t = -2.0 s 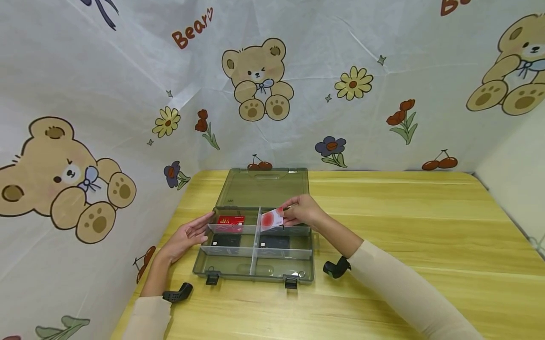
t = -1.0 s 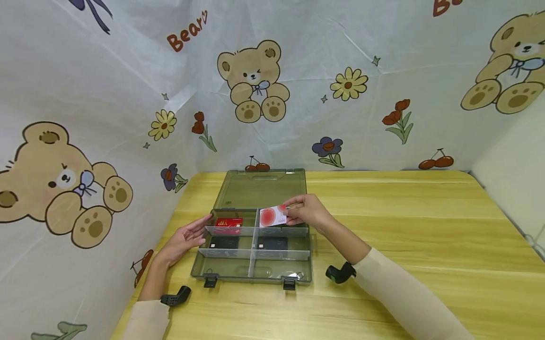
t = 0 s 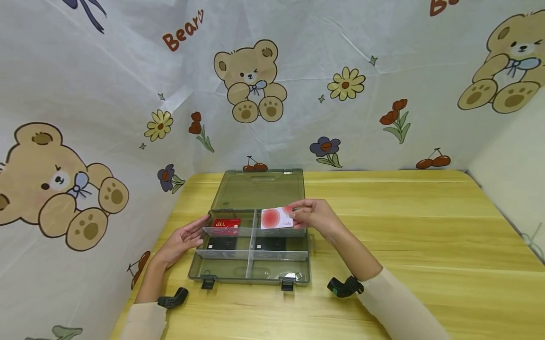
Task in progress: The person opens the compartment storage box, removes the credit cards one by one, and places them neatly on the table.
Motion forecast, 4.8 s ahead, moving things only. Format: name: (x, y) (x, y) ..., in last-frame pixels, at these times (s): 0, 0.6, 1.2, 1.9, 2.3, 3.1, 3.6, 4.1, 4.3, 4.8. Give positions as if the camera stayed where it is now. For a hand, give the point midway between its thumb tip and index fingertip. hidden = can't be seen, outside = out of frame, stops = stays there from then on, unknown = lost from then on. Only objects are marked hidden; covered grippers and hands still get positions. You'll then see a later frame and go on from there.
white and pink card: (277, 217) (285, 214) (290, 210) (295, 208) (300, 204) (305, 201) (307, 200) (312, 196) (314, 195) (318, 193)
right hand: (293, 213) (300, 209) (306, 206) (312, 201) (317, 197) (323, 195) (326, 194) (330, 191) (333, 190) (336, 189)

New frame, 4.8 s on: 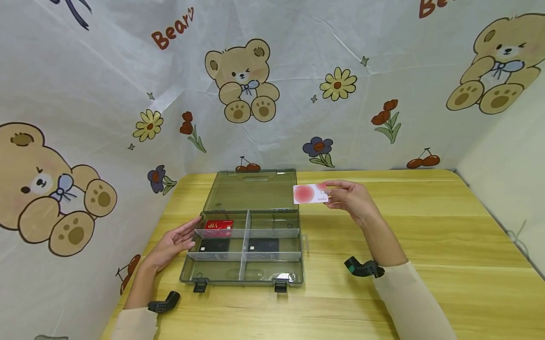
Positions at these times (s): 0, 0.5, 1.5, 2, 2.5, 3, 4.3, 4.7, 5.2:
white and pink card: (311, 194) (316, 192) (325, 192) (328, 194) (331, 197) (332, 200) stops
right hand: (328, 189) (333, 187) (343, 188) (346, 190) (348, 193) (349, 195) (353, 196) stops

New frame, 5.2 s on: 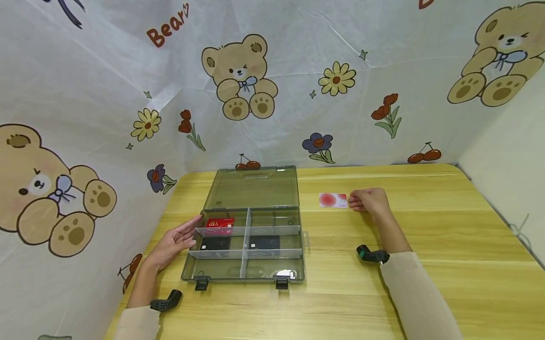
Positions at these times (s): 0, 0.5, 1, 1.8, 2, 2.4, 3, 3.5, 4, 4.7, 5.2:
right hand: (357, 193) (357, 185) (341, 183) (310, 208) (304, 217) (291, 228) (278, 235) stops

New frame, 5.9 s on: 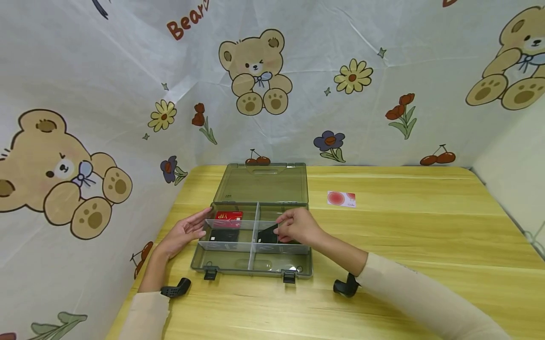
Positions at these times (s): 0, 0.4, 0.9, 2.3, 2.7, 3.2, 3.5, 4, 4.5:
black chip card: (271, 234) (270, 233) (272, 232) (294, 210) (305, 203) (314, 197) (317, 195) (323, 191) (332, 186)
right hand: (279, 229) (278, 229) (283, 225) (311, 203) (322, 196) (332, 191) (336, 189) (342, 186) (351, 181)

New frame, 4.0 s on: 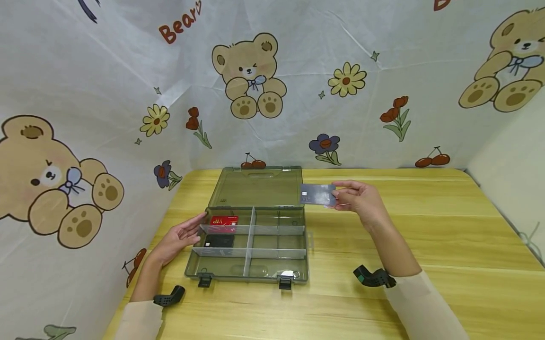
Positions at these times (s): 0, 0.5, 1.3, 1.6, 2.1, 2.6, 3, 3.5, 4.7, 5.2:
black chip card: (318, 195) (327, 189) (337, 185) (339, 185) (345, 184) (348, 183) (352, 183) (356, 184) (369, 188) (372, 193)
right hand: (338, 189) (346, 184) (355, 181) (358, 179) (364, 178) (369, 177) (372, 179) (377, 180) (389, 186) (392, 190)

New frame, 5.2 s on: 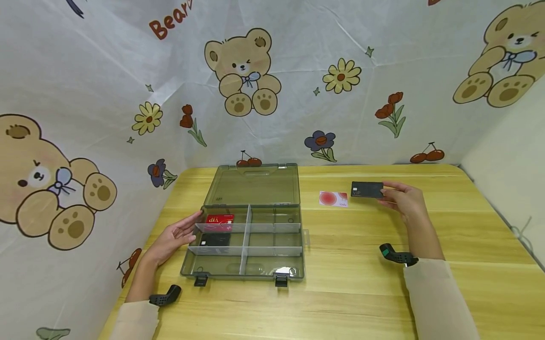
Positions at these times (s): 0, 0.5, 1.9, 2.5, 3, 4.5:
black chip card: (367, 190) (366, 195) (362, 198) stops

